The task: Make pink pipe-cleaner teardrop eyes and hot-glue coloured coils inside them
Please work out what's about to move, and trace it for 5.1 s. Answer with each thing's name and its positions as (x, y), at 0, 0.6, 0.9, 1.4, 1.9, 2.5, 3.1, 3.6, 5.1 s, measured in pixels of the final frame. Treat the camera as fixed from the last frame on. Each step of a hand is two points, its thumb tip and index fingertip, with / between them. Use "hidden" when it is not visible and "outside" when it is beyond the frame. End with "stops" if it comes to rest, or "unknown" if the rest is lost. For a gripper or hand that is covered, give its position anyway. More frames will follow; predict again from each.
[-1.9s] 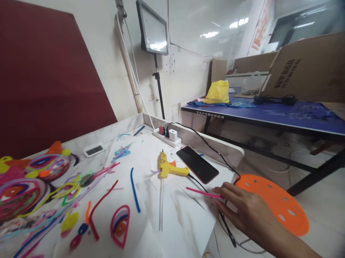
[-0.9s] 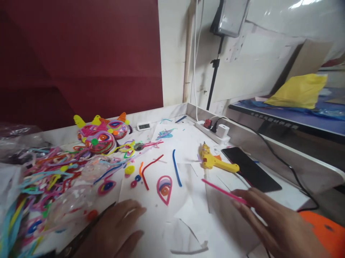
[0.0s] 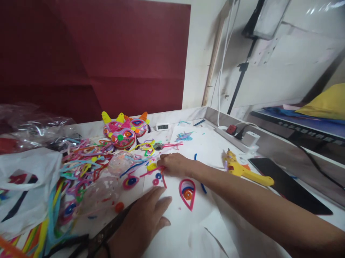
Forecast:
pink pipe cleaner: (152, 171) (160, 152) (170, 150) (169, 181) (166, 181) (177, 190) (174, 206) (171, 207) (166, 183)
left hand: (160, 218)/(169, 200) (158, 211)/(170, 197) (159, 207)/(171, 195) (162, 187)/(164, 185) (164, 189)/(165, 204) (161, 189)/(159, 199) (159, 195)/(162, 199) (159, 198)/(160, 203) unknown
right hand: (161, 174)/(159, 169) (167, 159)/(168, 154) (180, 153)/(182, 160) (182, 176)/(173, 179) (178, 177)/(174, 185) (162, 179)/(169, 184) (164, 195)/(167, 200) (169, 200)/(168, 204) (164, 186)/(168, 192)

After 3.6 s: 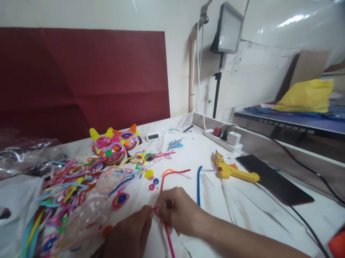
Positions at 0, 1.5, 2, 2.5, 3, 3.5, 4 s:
pink pipe cleaner: (163, 222) (156, 196) (156, 195) (155, 194) (156, 193) (157, 191) (153, 190)
right hand: (161, 215)/(159, 219) (155, 199)/(159, 206) (154, 200)/(159, 204) (155, 201)/(161, 210) (150, 210)/(158, 208) (152, 200)/(159, 200) (154, 201)/(157, 199)

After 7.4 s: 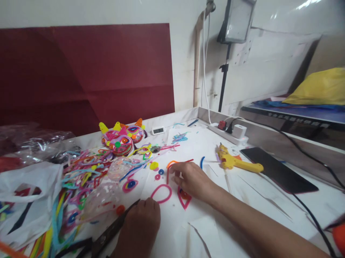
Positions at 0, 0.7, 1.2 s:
pink pipe cleaner: (164, 186) (162, 188) (157, 188)
right hand: (177, 179)/(169, 177) (166, 193)/(161, 187) (166, 195)/(158, 193)

